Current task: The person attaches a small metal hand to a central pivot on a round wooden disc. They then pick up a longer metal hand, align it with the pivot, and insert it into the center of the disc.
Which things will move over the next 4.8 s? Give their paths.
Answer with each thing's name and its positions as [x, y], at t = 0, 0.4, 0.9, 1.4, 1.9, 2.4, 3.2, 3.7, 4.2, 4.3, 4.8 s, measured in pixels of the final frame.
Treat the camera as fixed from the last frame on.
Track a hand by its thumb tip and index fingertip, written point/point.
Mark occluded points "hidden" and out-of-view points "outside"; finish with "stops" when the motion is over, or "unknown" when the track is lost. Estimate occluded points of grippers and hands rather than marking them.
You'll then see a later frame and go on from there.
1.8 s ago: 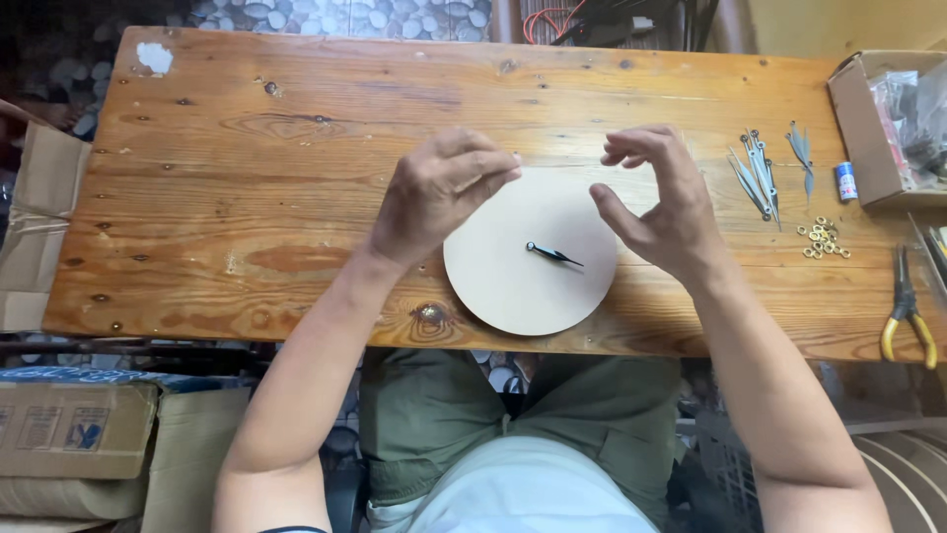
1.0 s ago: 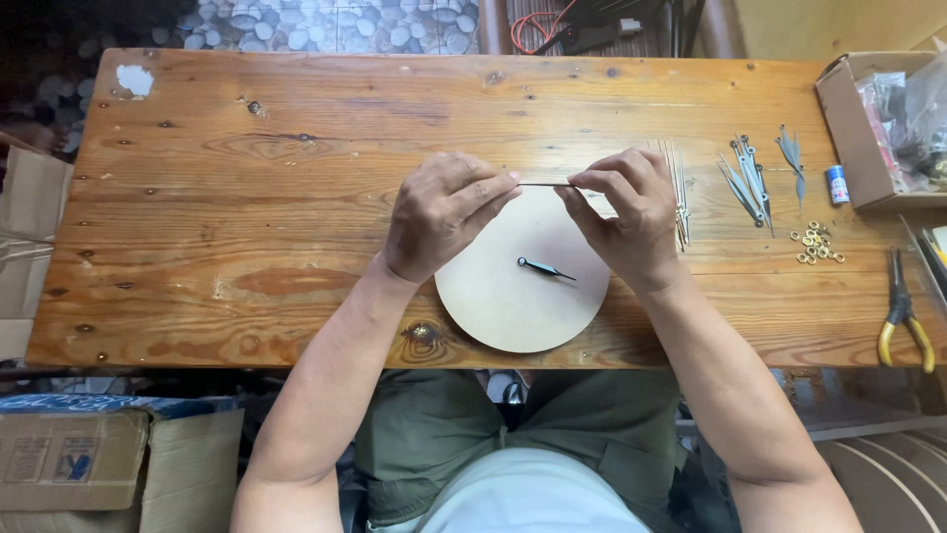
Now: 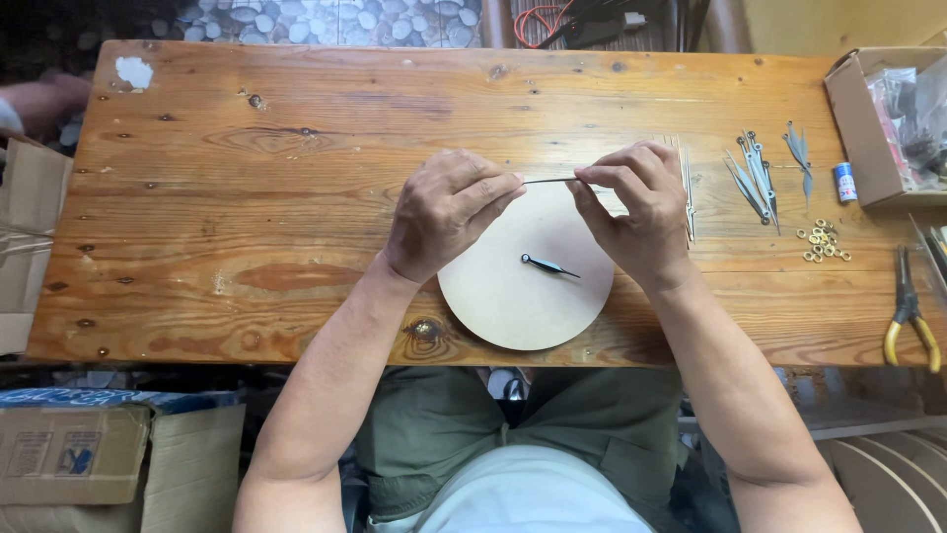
long black metal clock hand: [550, 181] [548, 181] [544, 187] [540, 200] stops
left hand: [517, 186]/[522, 188] [515, 187]/[520, 192] [520, 196]/[516, 186] [535, 197]/[534, 192] [528, 193]/[526, 201] [535, 196]/[526, 202] [533, 196]/[524, 201] stops
right hand: [578, 174]/[578, 172] [579, 176]/[577, 176] [572, 182]/[570, 183] [557, 192]/[555, 198] [553, 193]/[564, 187] [553, 193]/[566, 197] stops

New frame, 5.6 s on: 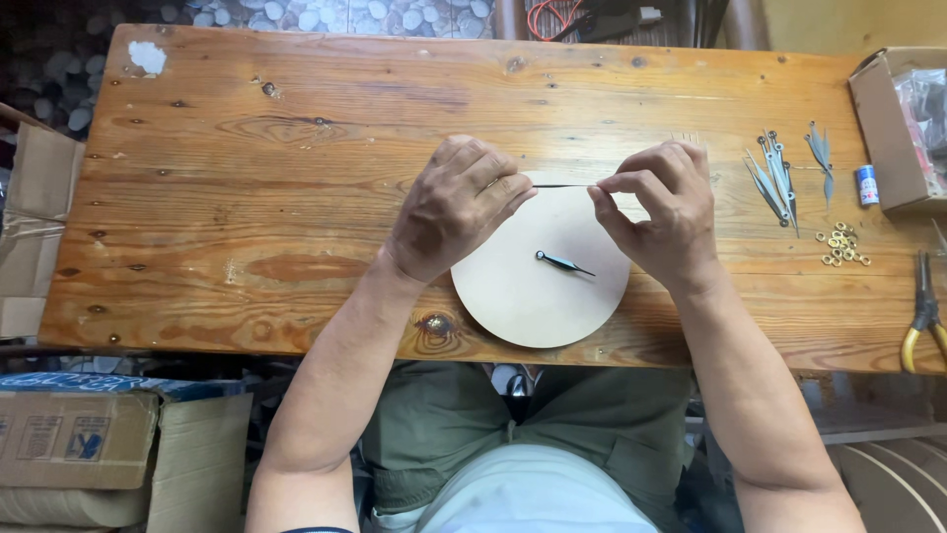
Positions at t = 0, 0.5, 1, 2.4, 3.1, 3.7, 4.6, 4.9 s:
long black metal clock hand: [553, 185] [554, 186] [554, 190] [559, 215] [581, 241] [572, 242] stops
left hand: [533, 184]/[524, 186] [532, 184]/[523, 191] [536, 187]/[526, 193] [546, 206]/[547, 215] [523, 284]/[506, 240] [514, 295]/[516, 246] [533, 263]/[529, 212] [537, 262]/[522, 201]
right hand: [597, 183]/[605, 185] [590, 189]/[605, 174] [590, 191]/[599, 185] [565, 212]/[562, 209] [564, 254]/[559, 247] [552, 257]/[546, 252] stops

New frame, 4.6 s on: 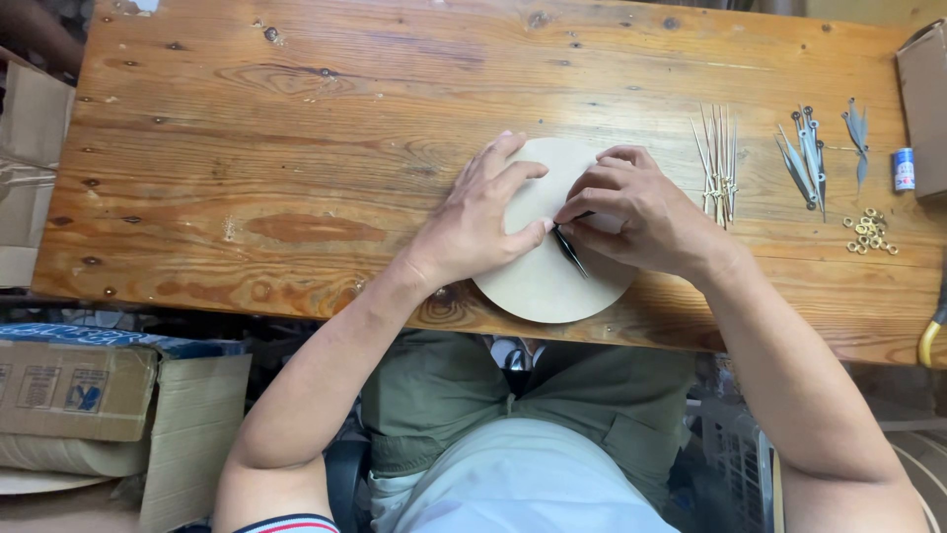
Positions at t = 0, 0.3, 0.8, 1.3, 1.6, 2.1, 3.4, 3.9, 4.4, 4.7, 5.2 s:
left hand: [545, 233]/[544, 179] [550, 233]/[537, 167] [552, 229]/[534, 164] [554, 230]/[540, 164] [553, 229]/[538, 165] [553, 228]/[535, 161] [555, 229]/[519, 140] stops
right hand: [566, 230]/[561, 223] [565, 230]/[561, 224] [565, 233]/[563, 222] [562, 225]/[572, 225] [563, 225]/[572, 224] [556, 223]/[569, 220] [553, 215]/[560, 215] [551, 215]/[554, 217] [548, 218]/[554, 213] [566, 223]/[567, 224] [564, 221]/[571, 226]

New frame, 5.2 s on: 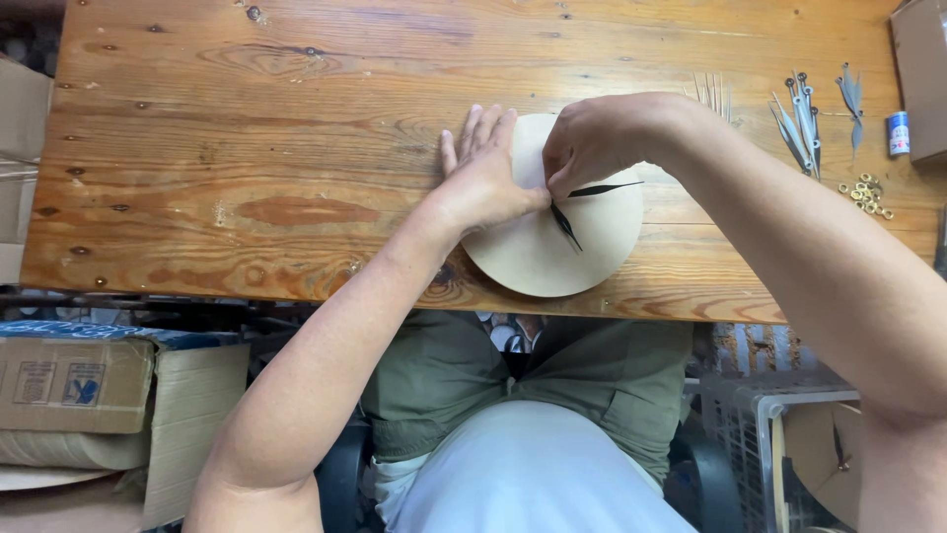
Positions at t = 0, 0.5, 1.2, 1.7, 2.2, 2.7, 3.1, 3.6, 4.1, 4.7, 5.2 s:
left hand: [551, 196]/[508, 112] [551, 196]/[508, 111] [555, 199]/[508, 112] [552, 199]/[508, 112] [554, 197]/[508, 112] [555, 193]/[509, 114] [554, 197]/[509, 114] [552, 198]/[509, 114] [551, 197]/[511, 114] [550, 200]/[511, 116] [518, 181]/[525, 148]

